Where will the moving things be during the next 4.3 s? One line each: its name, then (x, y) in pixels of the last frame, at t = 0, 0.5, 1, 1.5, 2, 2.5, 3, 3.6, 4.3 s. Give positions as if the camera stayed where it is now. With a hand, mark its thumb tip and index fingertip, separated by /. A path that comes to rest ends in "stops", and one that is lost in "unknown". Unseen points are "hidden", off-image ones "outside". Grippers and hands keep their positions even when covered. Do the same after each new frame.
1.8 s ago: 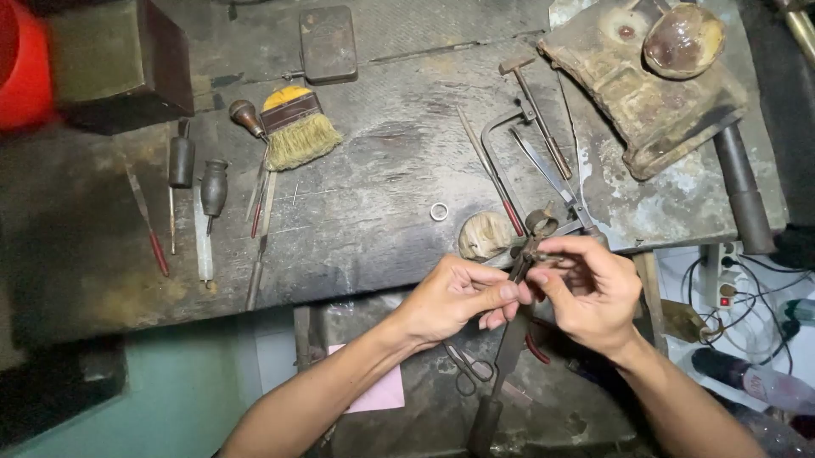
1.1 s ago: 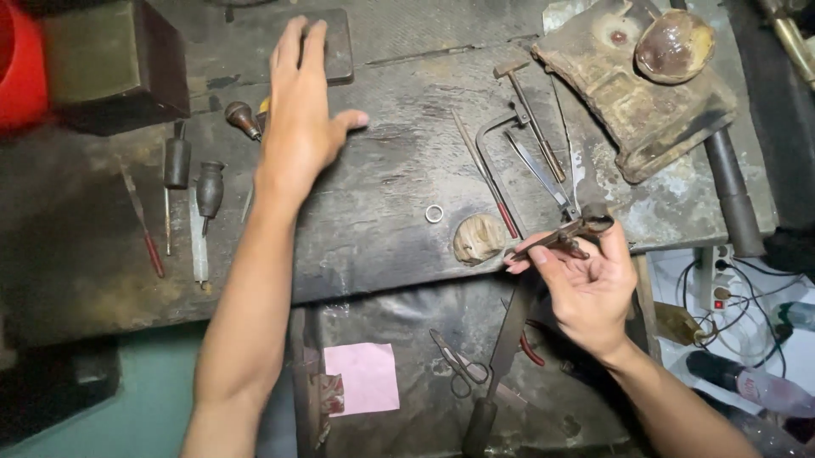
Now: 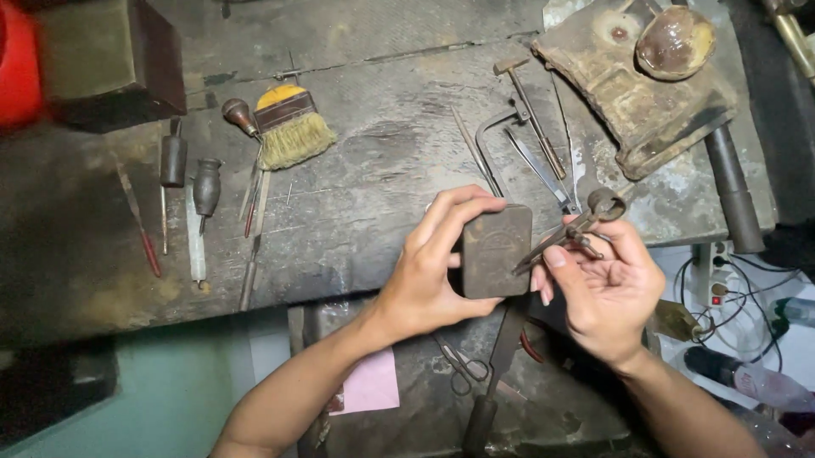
metal spring dividers: (570, 230) (570, 224) (567, 224) (580, 225) (487, 302) (495, 270) (492, 267) (550, 259) (589, 229)
flat gray rectangular metal tin: (497, 251) (499, 249) (498, 249) (392, 226) (352, 236) (352, 236) (352, 236) (352, 236) (490, 240)
left hand: (503, 293)/(503, 208) (506, 293)/(499, 203) (508, 296)/(499, 202) (417, 283)/(374, 183) (482, 343)/(492, 319) (478, 307)/(496, 320) (480, 304)/(488, 324) (415, 270)/(381, 211) (499, 275)/(501, 191)
right hand: (551, 251)/(570, 234) (552, 244)/(576, 228) (549, 245)/(574, 228) (570, 238)/(584, 232) (493, 317)/(489, 301) (501, 284)/(507, 273) (507, 277)/(506, 272) (524, 264)/(527, 259) (569, 236)/(565, 228)

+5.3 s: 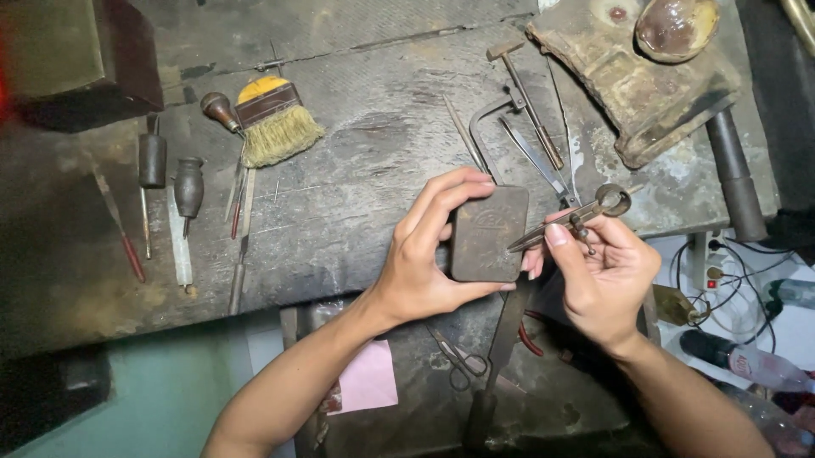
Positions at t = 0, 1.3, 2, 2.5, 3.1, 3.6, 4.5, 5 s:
metal spring dividers: (573, 220) (571, 219) (575, 220) (508, 264) (507, 252) (563, 221) (544, 239) (544, 240)
flat gray rectangular metal tin: (489, 234) (491, 235) (337, 210) (337, 212) (337, 212) (337, 212) (483, 262) (480, 259)
left hand: (515, 282)/(489, 193) (516, 290)/(489, 194) (364, 266)/(327, 165) (494, 307)/(517, 299) (495, 294)/(489, 320) (390, 263)/(318, 155) (513, 308)/(475, 204) (511, 306)/(469, 201)
right hand: (550, 227)/(549, 224) (548, 228)/(546, 228) (559, 226)/(549, 226) (506, 273)/(492, 275) (516, 263)/(507, 273) (544, 238)/(542, 233) (524, 259)/(533, 239) (521, 260)/(530, 238)

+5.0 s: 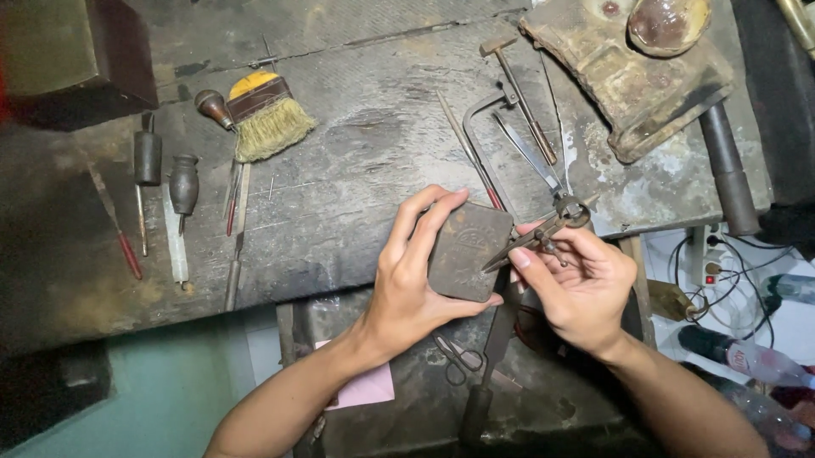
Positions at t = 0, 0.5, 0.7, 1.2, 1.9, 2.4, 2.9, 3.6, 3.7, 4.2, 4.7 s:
metal spring dividers: (537, 234) (537, 232) (536, 231) (536, 229) (502, 240) (503, 240) (555, 215) (529, 235) (510, 249) (498, 243) (498, 250)
flat gray rectangular metal tin: (470, 252) (469, 250) (467, 250) (303, 189) (301, 222) stops
wide brush with yellow top: (266, 114) (266, 114) (266, 114) (262, 111) (249, 110) stops
left hand: (503, 300)/(461, 195) (504, 299)/(458, 195) (503, 298)/(457, 196) (360, 231)/(268, 145) (491, 268)/(487, 304) (494, 271)/(488, 307) (371, 246)/(307, 136) (397, 249)/(370, 193) (465, 285)/(476, 255) (490, 278)/(492, 305) (495, 284)/(492, 312)
right hand: (515, 255)/(524, 232) (514, 253)/(521, 231) (513, 252)/(522, 234) (524, 242)/(519, 229) (507, 248)/(508, 243) (509, 259)/(504, 258) (541, 226)/(537, 222) (515, 248)/(505, 235) (498, 260)/(490, 251) (510, 252)/(504, 257) (517, 254)/(506, 266)

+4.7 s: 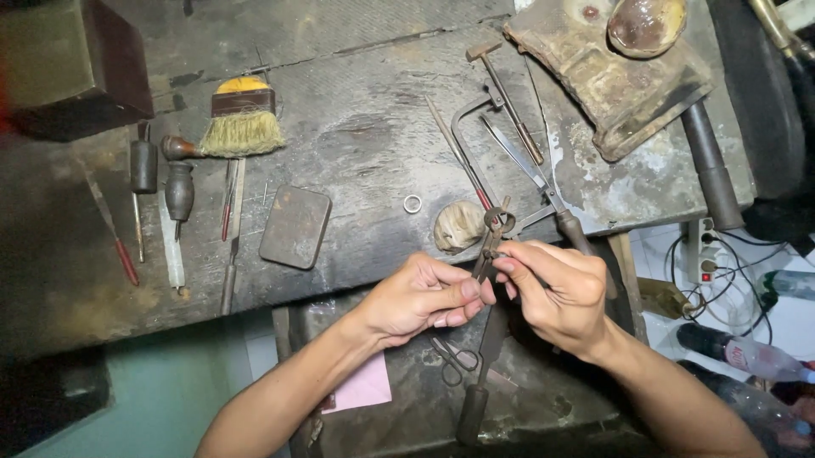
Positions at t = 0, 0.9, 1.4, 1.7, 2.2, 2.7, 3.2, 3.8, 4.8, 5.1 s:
metal spring dividers: (488, 248) (525, 224) (543, 222) (539, 220) (533, 220) (561, 209) (566, 181) (566, 189) (522, 172) (522, 176)
flat gray rectangular metal tin: (295, 226) (363, 226) (468, 239) (462, 237) (460, 234) (361, 210) (298, 205) stops
silver ring: (413, 204) (413, 204) (413, 204) (413, 204) (413, 204) (413, 204) (413, 204) (476, 188) (471, 195) (470, 196)
jeweler's saw with wooden handle: (499, 170) (499, 170) (499, 170) (499, 170) (499, 170) (499, 170) (499, 170) (514, 156) (501, 145) (499, 147)
left hand: (485, 282)/(484, 309) (390, 273)/(363, 180) (489, 289)/(466, 196) (487, 288)/(462, 195) (484, 289)/(457, 194) (399, 256)/(337, 166) (365, 233)/(300, 162) (479, 201)/(478, 170) (472, 207)/(473, 186) (472, 209)/(471, 194)
right hand: (506, 251)/(495, 263) (506, 246)/(512, 229) (514, 242)/(523, 224) (510, 240)/(518, 222) (506, 240)/(516, 224) (537, 224)/(539, 213) (547, 191)/(548, 182) (527, 206)/(543, 184) (491, 186)/(502, 167) (495, 187)/(503, 169)

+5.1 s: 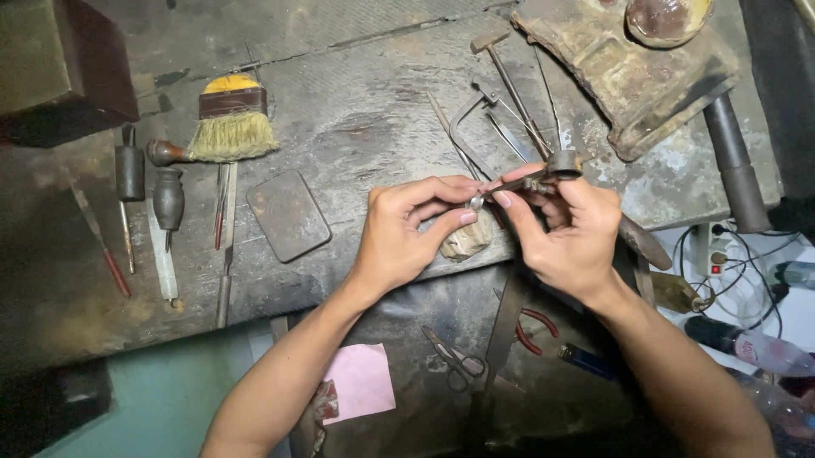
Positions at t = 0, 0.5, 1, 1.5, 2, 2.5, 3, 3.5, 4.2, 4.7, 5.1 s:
metal spring dividers: (531, 179) (534, 180) (530, 183) (527, 184) (525, 186) (525, 198) (527, 210) (522, 218) (535, 202) stops
left hand: (478, 215)/(476, 199) (472, 211)/(471, 180) (475, 212)/(473, 185) (475, 212)/(474, 185) (474, 212)/(473, 186) (473, 212)/(472, 186) (473, 210)/(472, 185) (473, 210)/(473, 186) (476, 209)/(473, 174) (456, 191)/(470, 171) (473, 209)/(473, 177)
right hand: (502, 191)/(510, 172) (502, 193)/(510, 173) (503, 193)/(512, 174) (504, 193)/(510, 177) (502, 187)/(508, 179) (496, 192)/(501, 195) (498, 199)/(503, 207) (491, 205)/(497, 213) (497, 198)/(510, 197) (498, 199)/(509, 196) (491, 197)/(508, 197)

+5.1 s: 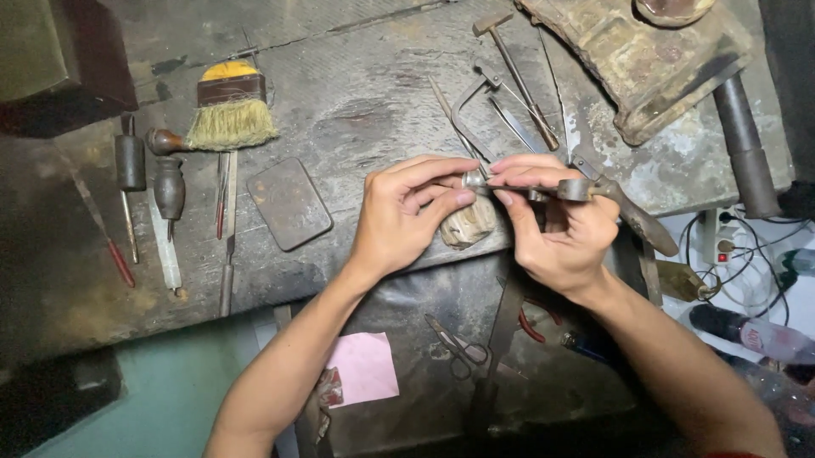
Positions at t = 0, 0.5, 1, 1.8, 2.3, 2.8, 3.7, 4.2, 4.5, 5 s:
metal spring dividers: (537, 190) (535, 182) (535, 177) (561, 163) (550, 147) (537, 161) (542, 160) (540, 163) (546, 159) (537, 165)
right hand: (493, 182)/(510, 182) (494, 176)/(508, 180) (496, 172)/(509, 174) (523, 180)/(529, 149) (524, 180)/(526, 139) (545, 195)/(505, 156) (553, 186)/(529, 180) (551, 182)/(531, 181) (504, 181)/(525, 151) (499, 172)/(505, 159)

